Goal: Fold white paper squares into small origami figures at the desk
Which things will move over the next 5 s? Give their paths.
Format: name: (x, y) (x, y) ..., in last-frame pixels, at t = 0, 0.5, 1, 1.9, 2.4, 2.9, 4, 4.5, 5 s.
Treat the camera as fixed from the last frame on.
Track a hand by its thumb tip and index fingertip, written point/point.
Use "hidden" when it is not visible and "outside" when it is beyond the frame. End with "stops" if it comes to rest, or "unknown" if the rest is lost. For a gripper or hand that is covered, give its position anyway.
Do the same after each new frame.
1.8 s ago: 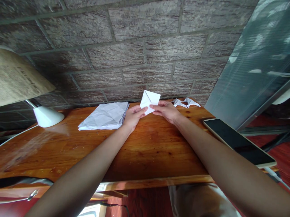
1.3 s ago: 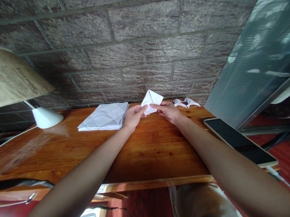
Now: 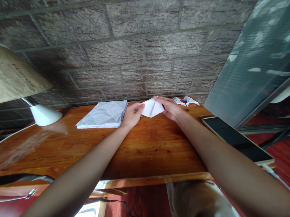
folded white origami paper: (152, 107) (152, 104) (148, 106) (146, 108) (144, 108) (146, 109) (145, 110) stops
left hand: (147, 104)/(146, 106) (143, 104)/(144, 100) (144, 104)/(142, 95) (146, 106)/(146, 103) (143, 106)/(144, 106) (146, 108)/(147, 102) (142, 98)/(147, 103) (146, 103)/(147, 103) (145, 100)/(146, 106)
right hand: (151, 99)/(153, 100) (152, 99)/(156, 99) (148, 105)/(151, 103) (147, 103)/(146, 106) (145, 106)/(143, 106) (145, 106)/(145, 107) stops

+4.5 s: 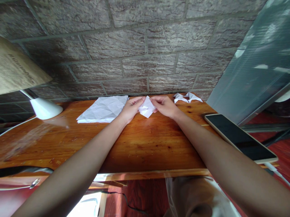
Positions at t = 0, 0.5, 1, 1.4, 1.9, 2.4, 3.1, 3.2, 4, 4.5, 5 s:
right hand: (147, 100)/(146, 105) (146, 100)/(147, 103) (147, 100)/(147, 104) (148, 104)/(147, 101) (148, 101)/(150, 99) (147, 101)/(146, 98) stops

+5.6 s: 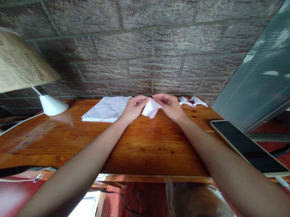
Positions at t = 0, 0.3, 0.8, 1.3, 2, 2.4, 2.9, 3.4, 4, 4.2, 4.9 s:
left hand: (152, 98)/(151, 100) (149, 97)/(147, 99) (150, 98)/(149, 99) (151, 99)/(150, 100) (150, 99)/(150, 99) (151, 100)/(151, 100) (148, 98)/(148, 99) (152, 104)/(152, 100) (153, 103)/(152, 103) (153, 105)/(152, 105) (153, 106)/(152, 107)
right hand: (152, 100)/(152, 98) (151, 105)/(150, 98) (154, 106)/(151, 101) (154, 104)/(153, 102) (152, 102)/(151, 102) (151, 104)/(150, 102) (152, 100)/(149, 104) (151, 101)/(151, 101) (153, 99)/(153, 101) (151, 102)/(152, 104) (150, 103)/(151, 105)

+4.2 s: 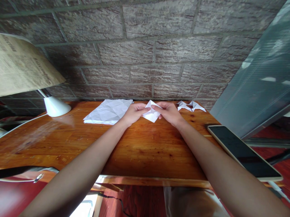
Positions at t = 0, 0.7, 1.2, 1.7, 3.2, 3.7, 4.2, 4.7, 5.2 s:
right hand: (151, 106)/(152, 108) (150, 107)/(151, 109) (151, 105)/(152, 110) (150, 108)/(151, 110) (152, 104)/(152, 105) (153, 102)/(152, 106) (156, 97)/(153, 105) (154, 102)/(153, 101) (152, 104)/(151, 104)

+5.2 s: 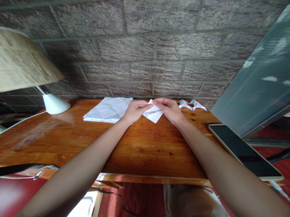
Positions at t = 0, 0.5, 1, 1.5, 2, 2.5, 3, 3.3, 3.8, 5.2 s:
folded white origami paper: (153, 112) (153, 110) (153, 110) (153, 111) (152, 107) (152, 105) (151, 103) (149, 103) (146, 104) (144, 103)
left hand: (156, 106)/(154, 108) (154, 105)/(152, 105) (154, 106)/(153, 103) (156, 109)/(155, 104) (154, 104)/(153, 100) (155, 102)/(155, 105) (154, 103)/(153, 103) (153, 102)/(150, 104) (150, 100)/(144, 96) (151, 100)/(147, 98)
right hand: (152, 102)/(152, 102) (153, 101)/(153, 103) (153, 101)/(152, 102) (153, 100)/(152, 100) (157, 95)/(154, 96) (155, 98)/(155, 102) (155, 97)/(155, 103) (153, 100)/(155, 102) (150, 105)/(152, 104) (153, 100)/(153, 103)

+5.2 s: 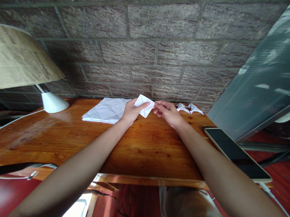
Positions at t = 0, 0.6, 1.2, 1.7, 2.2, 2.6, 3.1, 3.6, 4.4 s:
folded white origami paper: (145, 105) (144, 106) (147, 110) (149, 111) (150, 112) (149, 112) (151, 114) (149, 112) (144, 105)
left hand: (151, 103)/(147, 101) (150, 102)/(146, 102) (145, 97)/(145, 108) (150, 101)/(148, 110) (147, 101)/(145, 109) (149, 102)/(147, 110) (151, 104)/(149, 112) (148, 100)/(147, 108) (145, 98)/(141, 98)
right hand: (153, 103)/(153, 105) (152, 103)/(153, 106) (150, 107)/(152, 108) (151, 105)/(152, 104) (152, 103)/(153, 104) (152, 103)/(152, 107) (152, 102)/(152, 105) (152, 103)/(153, 105) (145, 111)/(147, 112)

